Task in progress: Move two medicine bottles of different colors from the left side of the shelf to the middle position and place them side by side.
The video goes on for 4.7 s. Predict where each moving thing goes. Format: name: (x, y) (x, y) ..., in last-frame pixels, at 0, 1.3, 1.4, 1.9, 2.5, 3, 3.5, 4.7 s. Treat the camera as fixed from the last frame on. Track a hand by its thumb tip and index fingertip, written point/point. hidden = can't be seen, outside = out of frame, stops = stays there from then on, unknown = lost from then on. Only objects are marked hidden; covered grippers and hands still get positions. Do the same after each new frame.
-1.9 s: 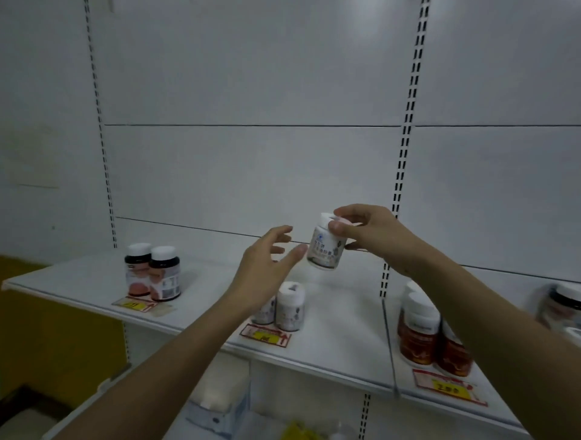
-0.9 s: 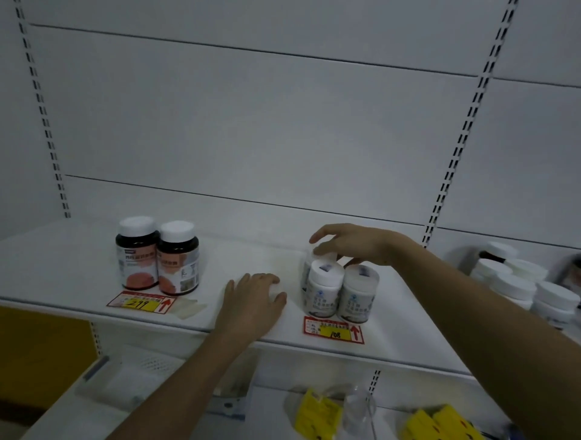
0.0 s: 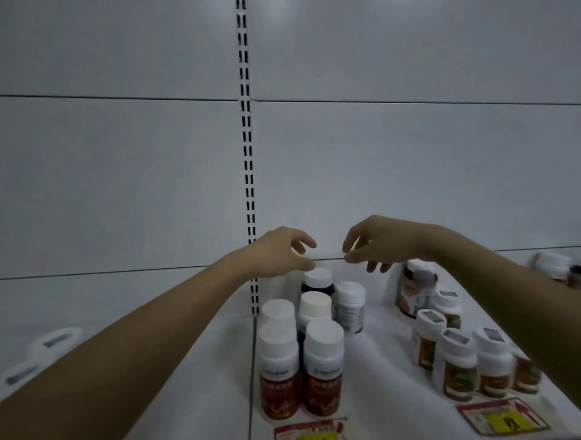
dark bottle with pink label and white cap: (318, 284) (291, 212) (277, 208) outside outside outside outside outside
white medicine bottle with blue logo: (350, 307) (356, 220) (346, 207) (90, 317) outside outside outside outside
left hand: (317, 262)/(318, 243) (296, 178)/(292, 166) (280, 167)/(276, 158) outside outside outside outside outside
right hand: (347, 256)/(345, 253) (353, 200)/(348, 195) (345, 182)/(340, 185) (56, 258)/(116, 259) outside outside outside outside/(0, 230)

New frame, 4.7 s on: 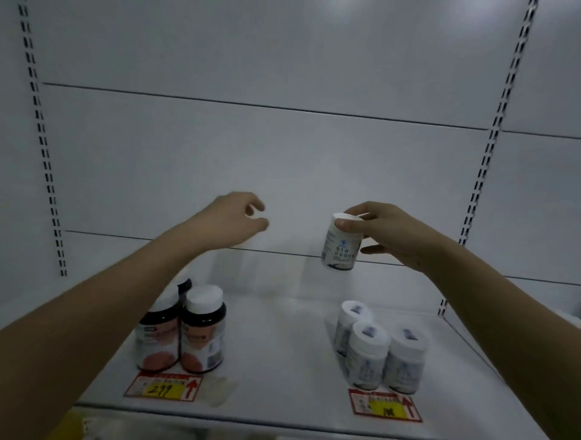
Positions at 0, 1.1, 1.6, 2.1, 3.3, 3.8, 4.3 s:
white medicine bottle with blue logo: (342, 242) (386, 315) stops
left hand: (271, 217)/(267, 207) (317, 339)/(302, 330) (354, 282)/(345, 282) outside outside outside outside
right hand: (339, 220)/(341, 219) (396, 303)/(387, 299) (537, 339)/(528, 358) outside outside outside outside

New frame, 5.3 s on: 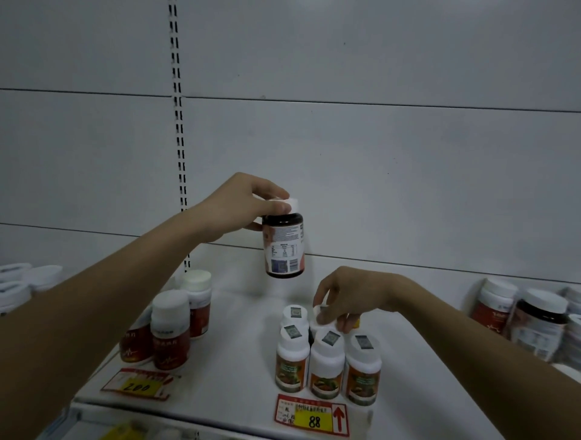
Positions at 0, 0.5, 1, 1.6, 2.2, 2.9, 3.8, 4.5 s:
dark bottle with pink label and white cap: (284, 239) (339, 240) (284, 279) outside outside outside outside hidden
left hand: (288, 205)/(290, 198) (348, 188)/(334, 175) (298, 320)/(275, 231) outside outside outside outside outside
right hand: (319, 320)/(315, 309) (331, 277)/(340, 250) (305, 221)/(302, 211) outside outside outside outside outside

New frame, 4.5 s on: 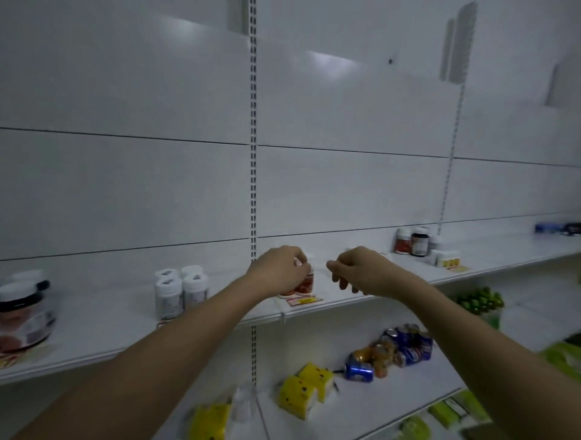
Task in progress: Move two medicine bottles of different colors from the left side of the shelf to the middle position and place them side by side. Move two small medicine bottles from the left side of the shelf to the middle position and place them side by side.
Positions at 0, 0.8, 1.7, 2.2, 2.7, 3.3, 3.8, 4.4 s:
small white bottle with yellow label: (367, 252) (367, 252) (367, 252) (365, 251) (400, 218) (450, 223) (457, 227) (446, 245)
small white bottle with yellow label: (359, 250) (359, 250) (359, 250) (358, 252) (406, 218) (457, 223) (462, 225) (453, 241)
left hand: (312, 262)/(309, 261) (364, 230)/(361, 228) (361, 248)/(350, 245) (360, 250)/(353, 249) (389, 212)/(388, 214) (442, 215)/(438, 217) (449, 220)/(445, 221) (444, 243)/(436, 240)
right hand: (328, 259)/(336, 282) (410, 247)/(414, 259) (359, 248)/(346, 243) (356, 251)/(346, 246) (407, 214)/(402, 214) (455, 220)/(451, 217) (461, 223)/(456, 220) (452, 239)/(447, 236)

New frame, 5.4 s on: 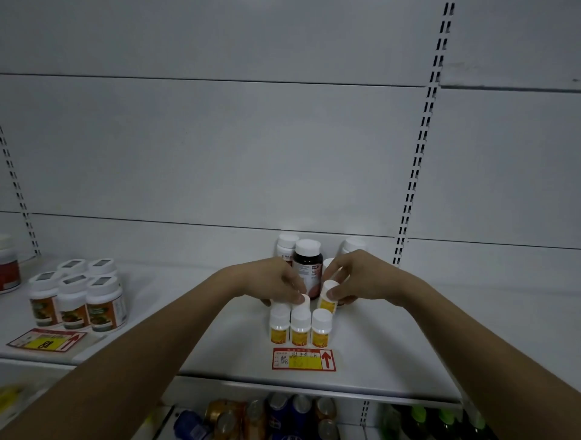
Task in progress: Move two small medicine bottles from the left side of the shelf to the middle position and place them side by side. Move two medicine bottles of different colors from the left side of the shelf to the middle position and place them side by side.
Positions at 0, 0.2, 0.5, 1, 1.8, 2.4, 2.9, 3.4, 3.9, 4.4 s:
small white bottle with yellow label: (329, 298) (328, 300) (320, 305) (320, 305) (320, 305) (320, 305) hidden hidden hidden hidden
white bottle with red label: (287, 248) (287, 248) (287, 248) (287, 248) (286, 258) (220, 177) outside outside outside outside
dark bottle with pink label and white cap: (308, 268) (308, 268) (308, 268) (308, 268) (306, 270) (277, 179) (71, 177) outside outside outside
left hand: (303, 298)/(307, 291) (299, 295)/(305, 288) (298, 296)/(305, 289) (272, 224)/(275, 215) (292, 250)/(286, 237) (218, 150)/(213, 144) outside outside outside outside
right hand: (328, 296)/(324, 281) (332, 301)/(325, 287) (326, 308)/(314, 300) (325, 237)/(323, 238) (303, 257)/(307, 243) (268, 148)/(277, 144) (22, 122)/(64, 122) outside outside outside

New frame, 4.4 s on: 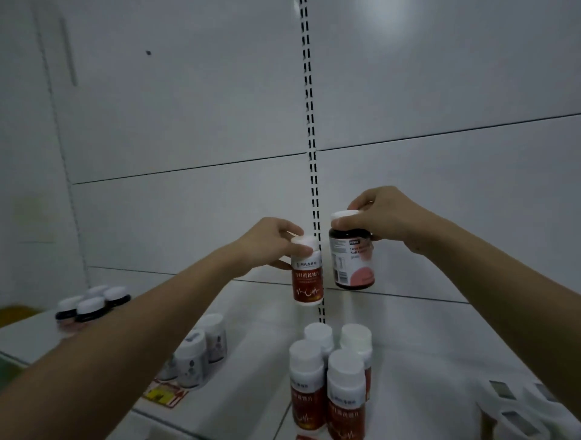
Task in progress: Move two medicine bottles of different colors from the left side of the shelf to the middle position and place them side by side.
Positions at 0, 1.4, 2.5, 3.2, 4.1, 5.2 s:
white bottle with red label: (307, 271) (322, 322) hidden hidden hidden hidden
dark bottle with pink label and white cap: (351, 251) (305, 271) outside (51, 277) (97, 260) (101, 282)
left hand: (309, 253)/(305, 236) (313, 281)/(304, 257) outside (31, 290)/(46, 262) (113, 310)/(125, 303) (94, 279)/(108, 283)
right hand: (332, 224)/(347, 217) (292, 224)/(302, 224) outside (60, 245)/(79, 243) (106, 241)/(116, 239) (149, 277)/(146, 282)

